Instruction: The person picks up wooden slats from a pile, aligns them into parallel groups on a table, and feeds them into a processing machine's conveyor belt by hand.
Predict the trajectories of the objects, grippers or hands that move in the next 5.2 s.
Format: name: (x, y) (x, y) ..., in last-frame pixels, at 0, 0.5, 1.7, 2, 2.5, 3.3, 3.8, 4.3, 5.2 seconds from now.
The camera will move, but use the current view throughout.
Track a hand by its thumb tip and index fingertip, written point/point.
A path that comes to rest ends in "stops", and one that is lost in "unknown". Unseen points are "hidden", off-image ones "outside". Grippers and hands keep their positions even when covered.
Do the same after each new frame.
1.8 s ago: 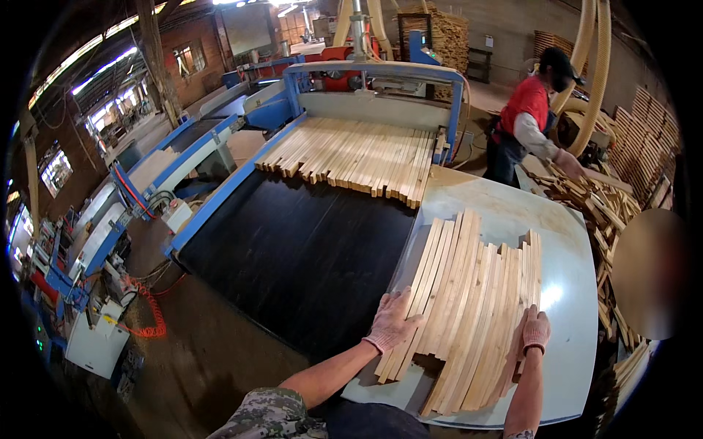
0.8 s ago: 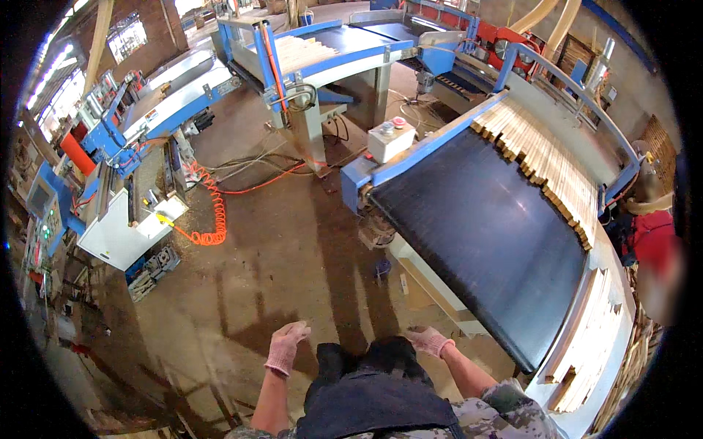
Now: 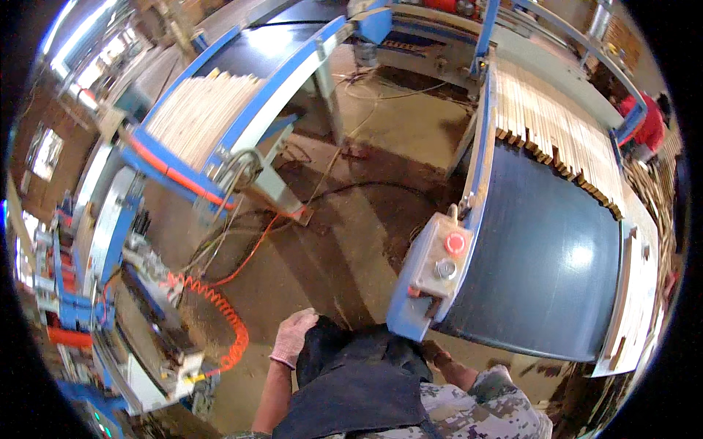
left hand: (313, 319)/(314, 312) (355, 192)/(358, 193) (313, 11)/(316, 15) outside outside (379, 1)/(378, 4) outside outside outside
right hand: (413, 347)/(416, 351) (398, 291)/(397, 298) (358, 85)/(352, 93) (367, 65)/(363, 76) (369, 49)/(365, 61) (360, 50)/(358, 58) (362, 49)/(358, 56) unknown

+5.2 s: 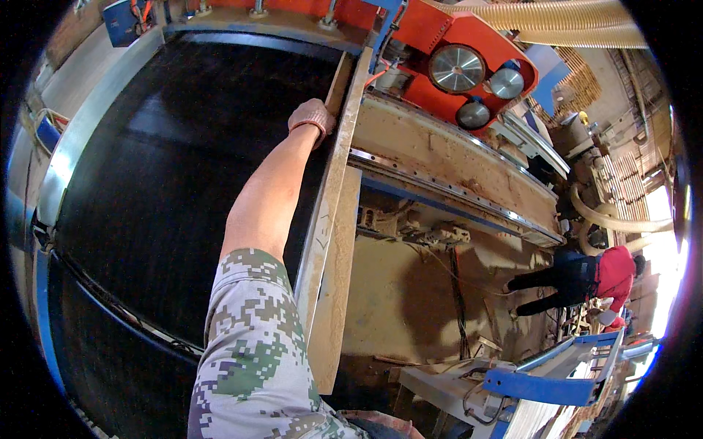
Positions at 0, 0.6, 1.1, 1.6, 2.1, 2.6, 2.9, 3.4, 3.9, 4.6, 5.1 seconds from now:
single wooden slat with a knot: (336, 90) (268, 136) hidden outside outside hidden hidden hidden hidden hidden hidden
left hand: (326, 117)/(320, 116) (249, 191)/(249, 187) outside outside outside unknown

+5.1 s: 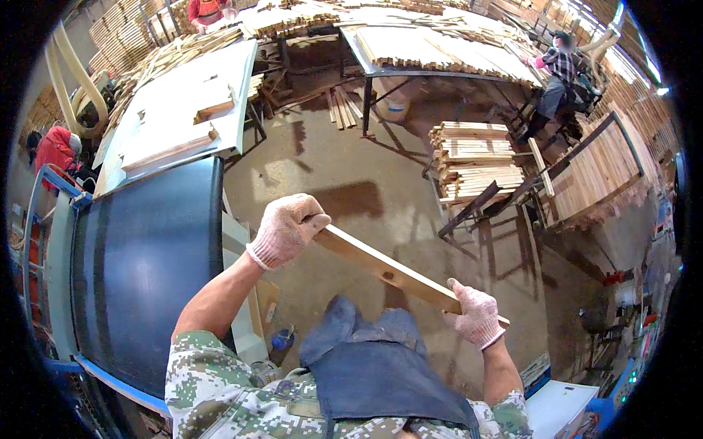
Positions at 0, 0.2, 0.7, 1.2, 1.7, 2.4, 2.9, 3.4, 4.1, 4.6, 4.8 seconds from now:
single wooden slat with a knot: (387, 270) (369, 239) (364, 196) (357, 168) (315, 135) (274, 151) (285, 147) (269, 158) (215, 158) (183, 71) (183, 85)
left hand: (327, 222)/(319, 223) (310, 194)/(301, 196) (300, 174)/(292, 181) (307, 170)/(303, 171) (309, 138)/(305, 133) (289, 153)/(283, 146) (275, 154)/(268, 148) (225, 152)/(225, 154) (163, 175)/(150, 174) (175, 161)/(167, 168) (183, 156)/(173, 167)
right hand: (448, 312)/(452, 282) (433, 283)/(435, 251) (417, 208)/(409, 190) (409, 185)/(403, 164) (330, 115)/(320, 107) (278, 132)/(264, 130) (320, 134)/(311, 132) (331, 169)/(315, 134) (287, 143)/(270, 137) (211, 68)/(214, 67) (200, 77)/(206, 79)

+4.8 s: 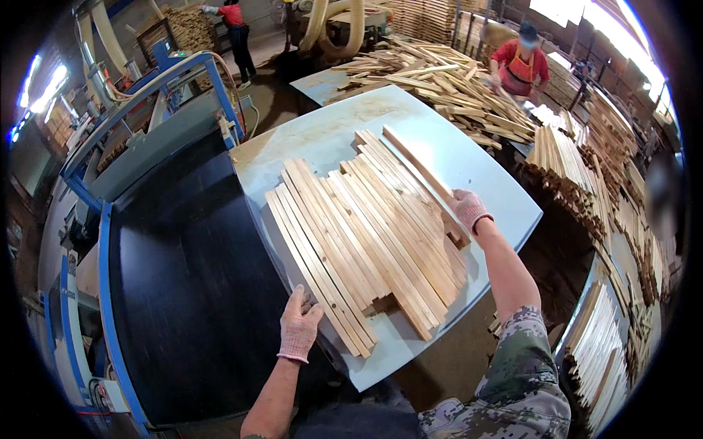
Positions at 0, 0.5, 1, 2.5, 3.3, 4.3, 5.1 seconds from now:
bundle of wooden slats: (366, 239) (357, 245) (223, 324) hidden hidden hidden hidden
single wooden slat with a knot: (425, 176) (405, 175) hidden hidden hidden hidden hidden
left hand: (320, 306)/(304, 287) (327, 299)/(299, 283) (203, 353)/(180, 345) (447, 388)/(448, 379) (524, 330)/(519, 333) (570, 326)/(562, 321) (573, 315)/(566, 315)
right hand: (450, 198)/(454, 202) (421, 188)/(431, 198) (287, 281)/(301, 278) (433, 425)/(435, 418) (473, 419)/(470, 418) (572, 394)/(565, 392) (575, 385)/(566, 387)

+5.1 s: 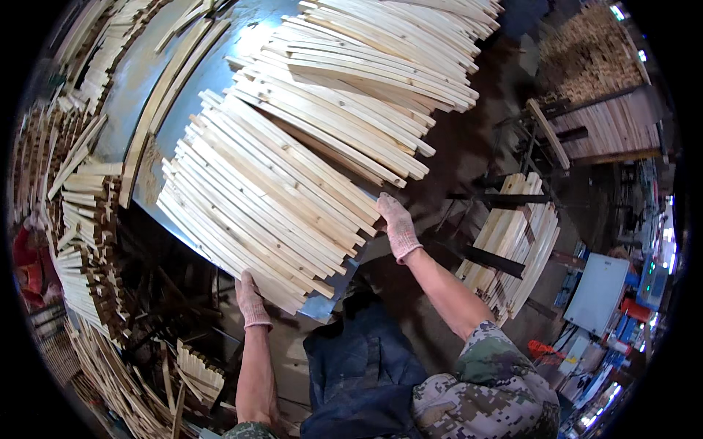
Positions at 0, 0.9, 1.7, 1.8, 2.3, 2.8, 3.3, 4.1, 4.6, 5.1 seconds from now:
thick bundle of wooden slats: (264, 203) (260, 215) (314, 284) (316, 283) (299, 294) (239, 360) outside outside outside outside
left hand: (244, 273)/(247, 268) (234, 265)/(238, 252) (271, 315)/(289, 308) (271, 315)/(289, 307) (270, 331)/(283, 321) (263, 427)/(261, 395) outside outside outside outside
right hand: (374, 202)/(374, 197) (321, 167)/(315, 162) (387, 259)/(380, 253) (389, 261)/(381, 255) (374, 258)/(367, 254) (236, 275)/(241, 272) (213, 419)/(216, 412) outside outside outside

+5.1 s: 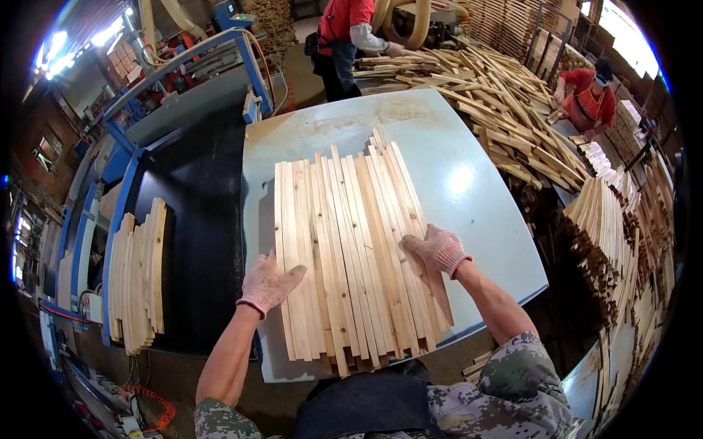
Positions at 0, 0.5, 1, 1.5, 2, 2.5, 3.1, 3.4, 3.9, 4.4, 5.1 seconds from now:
thick bundle of wooden slats: (351, 258) (349, 254) (313, 257) (223, 288) (219, 277) (218, 278) (209, 272) stops
single pale wooden slat: hidden hidden hidden (291, 247) (291, 247) (291, 247) (297, 254) (290, 243) (271, 254) (253, 242) hidden
left hand: (299, 271)/(282, 251) (301, 275)/(291, 249) (258, 288)/(245, 254) (189, 306)/(185, 283) (178, 274)/(173, 275) (176, 287)/(163, 269) (160, 285)/(151, 270) (138, 300)/(126, 289) (100, 307)/(91, 305) (96, 305)/(86, 299) (212, 376)/(230, 372)
right hand: (405, 240)/(428, 241) (405, 240)/(423, 242) (375, 238)/(397, 239) (255, 270)/(284, 271) (250, 265)/(274, 268) (236, 271)/(260, 259) (292, 266)/(294, 250) (298, 257)/(298, 245) (281, 260)/(294, 239) (255, 250)/(272, 236) (240, 334)/(248, 320)

